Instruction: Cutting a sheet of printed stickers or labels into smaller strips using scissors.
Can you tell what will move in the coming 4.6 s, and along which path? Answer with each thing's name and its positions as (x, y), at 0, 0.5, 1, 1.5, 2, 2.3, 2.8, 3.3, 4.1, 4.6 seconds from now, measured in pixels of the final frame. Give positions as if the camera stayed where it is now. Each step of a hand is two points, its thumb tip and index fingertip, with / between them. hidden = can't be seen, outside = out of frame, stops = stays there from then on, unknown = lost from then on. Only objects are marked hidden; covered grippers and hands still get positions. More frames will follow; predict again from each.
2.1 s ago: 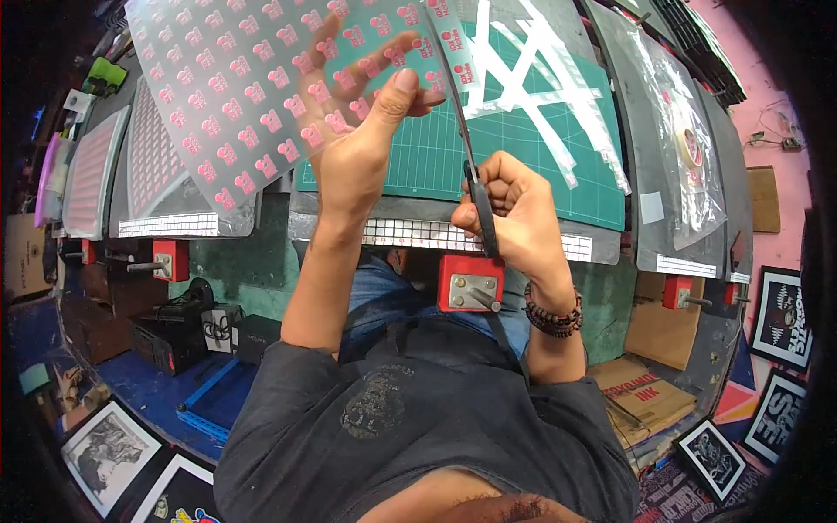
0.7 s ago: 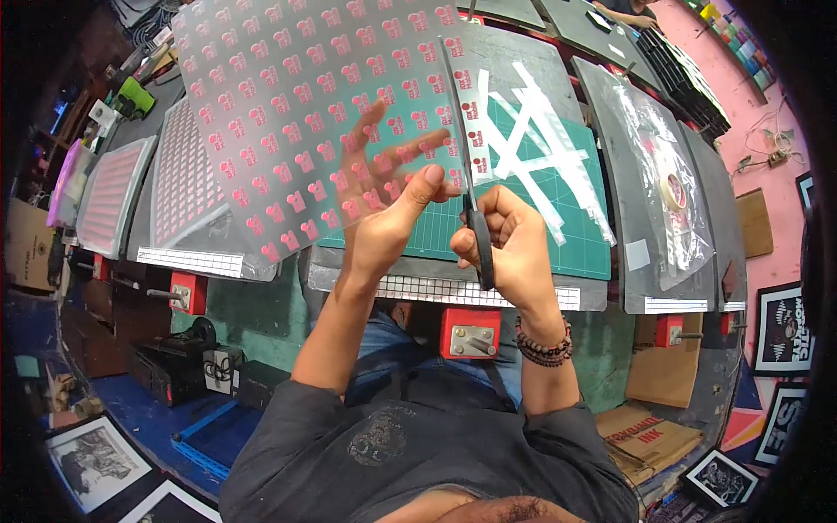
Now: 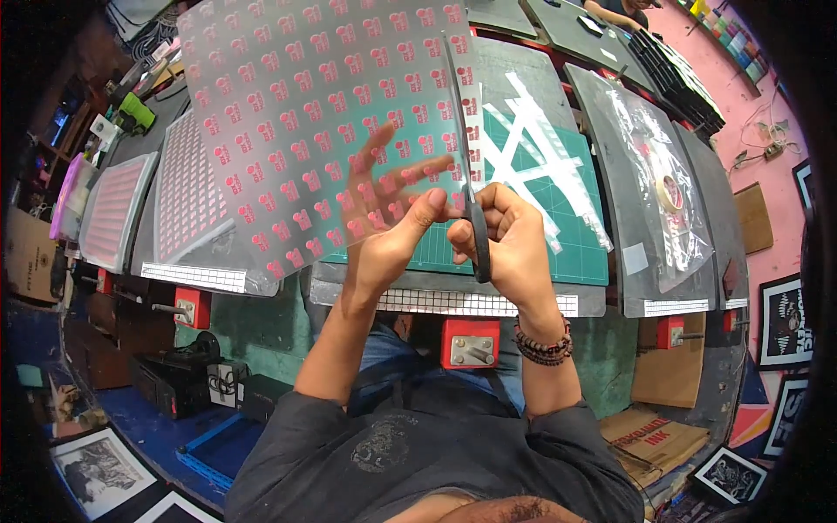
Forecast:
translucent sheet of pink stickers: (327, 124) (332, 113) (344, 97) (343, 91) (357, 87) (359, 124) (349, 143) (358, 145) (358, 141) (364, 140)
black-handled scissors: (469, 191) (470, 184) (480, 168) (491, 164) (492, 167) (475, 185) (465, 192) (471, 168) (472, 147) (480, 125)
left hand: (441, 191)/(387, 125) (443, 195)/(392, 125) (414, 183)/(401, 130) (420, 185)/(416, 134) (423, 184)/(416, 137) (413, 215)/(405, 179) (404, 230)/(401, 198) (411, 233)/(404, 199) stops
right hand: (440, 227)/(464, 218) (442, 216)/(462, 210) (449, 200)/(467, 196) (463, 198)/(477, 193) (464, 195)/(475, 199) (446, 212)/(458, 213) (435, 218)/(450, 220) (445, 187)/(456, 202) (446, 165)/(459, 186) (451, 140)/(459, 165)

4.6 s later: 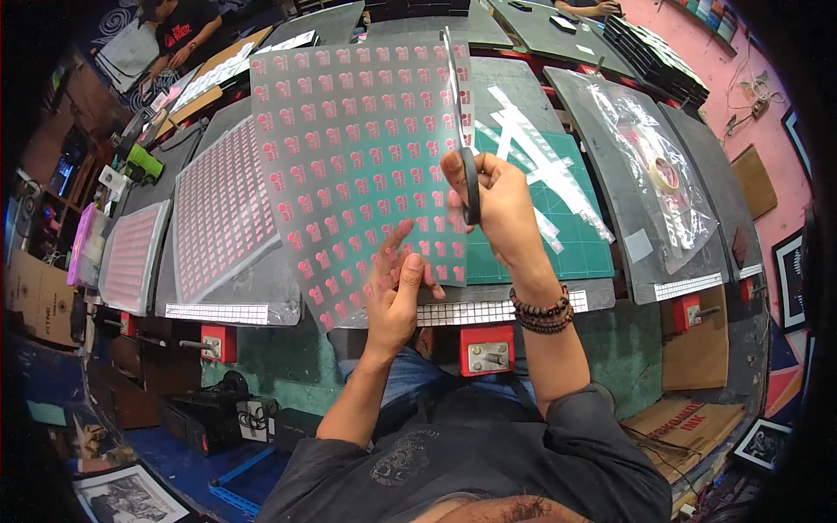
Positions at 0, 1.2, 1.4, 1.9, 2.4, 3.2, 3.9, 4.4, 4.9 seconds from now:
translucent sheet of pink stickers: (364, 173) (365, 175) (360, 176) (300, 192) (286, 192) (287, 223) (314, 225) stops
black-handled scissors: (464, 144) (469, 148) (496, 159) (572, 206) (508, 278) (468, 281) (449, 258) stops
left hand: (417, 254)/(408, 222) (416, 255)/(407, 222) (412, 254)/(404, 223) (387, 239)/(363, 209) (373, 207)/(343, 181) (362, 209)/(330, 185) (380, 209)/(349, 181) (385, 210)/(355, 182) (384, 209)/(355, 184)
right hand: (439, 162)/(453, 184) (451, 156)/(457, 182) (481, 171)/(481, 187) (561, 227)/(553, 232) (494, 315)/(513, 294) (459, 326)/(488, 300) (437, 302)/(454, 281) stops

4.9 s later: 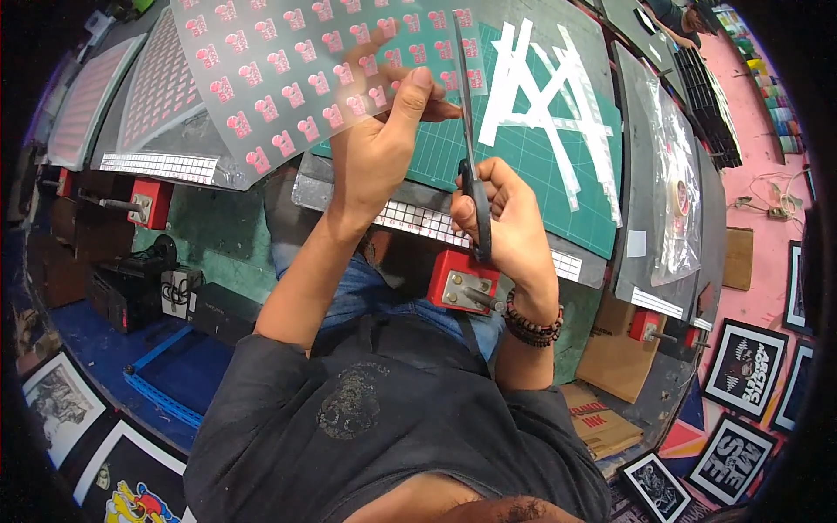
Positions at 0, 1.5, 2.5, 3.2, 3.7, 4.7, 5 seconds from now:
translucent sheet of pink stickers: (323, 63) (338, 38) (347, 17) (337, 3) outside outside outside
black-handled scissors: (471, 162) (477, 152) (481, 135) (479, 127) (495, 106) (506, 89) (517, 85)
left hand: (427, 72)/(397, 32) (443, 84)/(414, 37) (450, 91)/(423, 42) (448, 98)/(417, 42) (455, 110)/(427, 49) (462, 118)/(443, 58) (462, 120)/(443, 61)
right hand: (439, 205)/(462, 189) (445, 185)/(469, 184) (454, 162)/(470, 169) (445, 153)/(466, 159) (460, 130)/(473, 139) (480, 109)/(479, 122) (484, 101)/(486, 116)

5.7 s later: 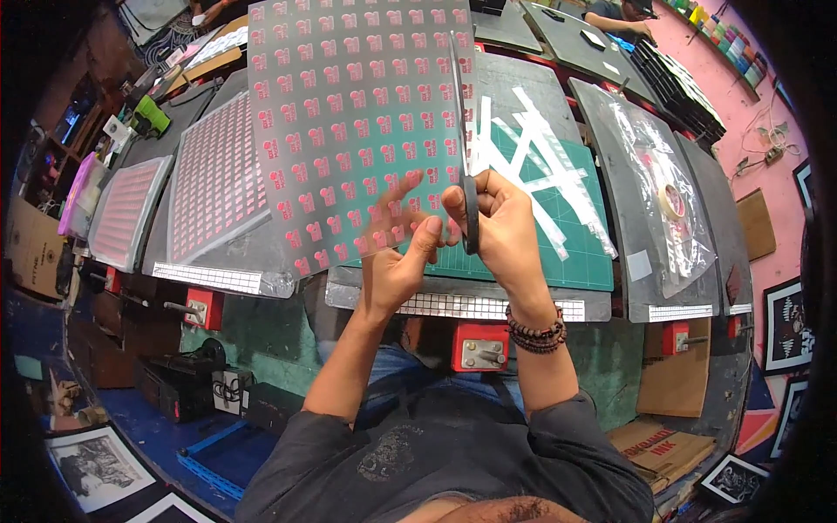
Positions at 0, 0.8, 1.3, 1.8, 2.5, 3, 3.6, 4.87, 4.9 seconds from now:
translucent sheet of pink stickers: (361, 127) (372, 125) (372, 123) (374, 121) (396, 126) (382, 128) (420, 128) (412, 117) (412, 117)
black-handled scissors: (467, 167) (472, 141) (472, 136) (477, 122) (487, 104) (487, 116) (514, 122) stops
left hand: (436, 221)/(416, 174) (439, 227)/(421, 179) (442, 225)/(422, 179) (443, 226)/(425, 182) (447, 224)/(435, 181) (444, 222)/(427, 179) (429, 207)/(418, 171) (428, 200)/(420, 170) (428, 200)/(420, 170)
right hand: (443, 189)/(454, 197) (446, 159)/(458, 174) (447, 152)/(458, 166) (451, 139)/(461, 155) (468, 108)/(469, 139) (457, 132)/(468, 146) (480, 155)/(500, 144) stops

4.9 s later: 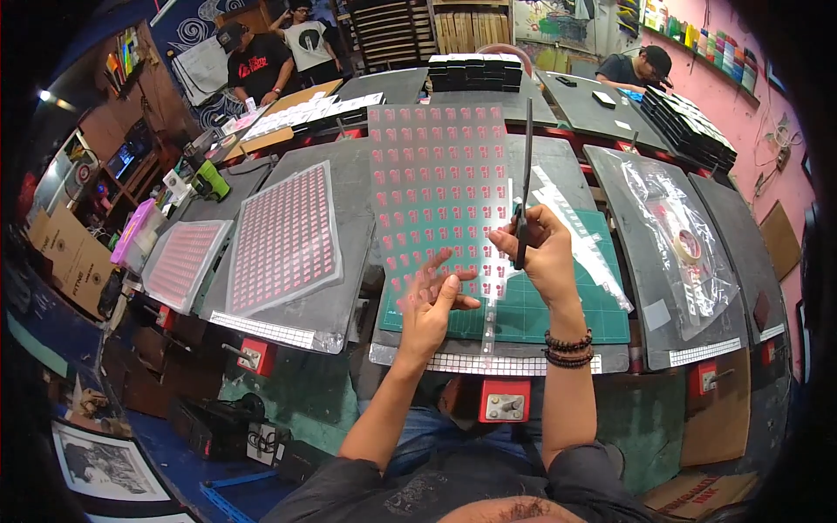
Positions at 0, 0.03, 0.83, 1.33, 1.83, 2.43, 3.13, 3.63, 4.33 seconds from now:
translucent sheet of pink stickers: (441, 205) (441, 205) (354, 205) (369, 216) (383, 213) (395, 234) (404, 245) (398, 244) (397, 234)
black-handled scissors: (523, 204) (523, 204) (533, 234) (512, 277) (525, 309) (499, 297) stops
left hand: (456, 275)/(450, 250) (456, 275)/(450, 250) (408, 264)/(395, 240) (417, 268)/(400, 244) (429, 227)/(399, 205) (441, 232)/(436, 217) (447, 239)/(449, 226) (444, 238)/(445, 229) (447, 241)/(418, 212)
right hand: (495, 234)/(514, 228) (495, 234)/(514, 227) (513, 256)/(525, 256) (501, 304)/(512, 300) (503, 349)/(518, 326) (480, 336)/(495, 316) (477, 324)/(494, 306) (476, 324)/(495, 313) (478, 326)/(498, 319)

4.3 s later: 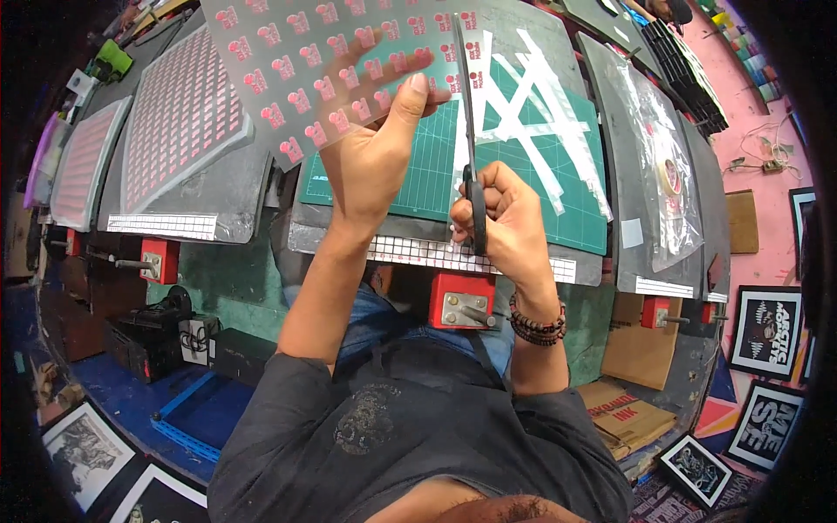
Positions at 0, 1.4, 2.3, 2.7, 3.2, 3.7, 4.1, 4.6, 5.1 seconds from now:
translucent sheet of pink stickers: (337, 63) (389, 22) (400, 22) (393, 12) (409, 10) (413, 6) (426, 7) outside outside
black-handled scissors: (472, 167) (491, 138) (501, 115) (500, 105) (513, 90) (513, 83) (524, 77) (530, 67) (539, 58)
left hand: (419, 78)/(378, 34) (447, 97)/(411, 45) (453, 106)/(423, 51) (452, 107)/(421, 53) (462, 117)/(433, 59) (463, 120)/(434, 61) (468, 128)/(437, 70) (451, 115)/(437, 70) (445, 106)/(447, 76)
right hand: (443, 205)/(468, 196) (458, 169)/(476, 167) (468, 141)/(481, 145) (467, 130)/(478, 134) (482, 109)/(487, 121) (485, 101)/(490, 113) (494, 92)/(495, 105) (501, 86)/(499, 100) (515, 71)/(507, 86)

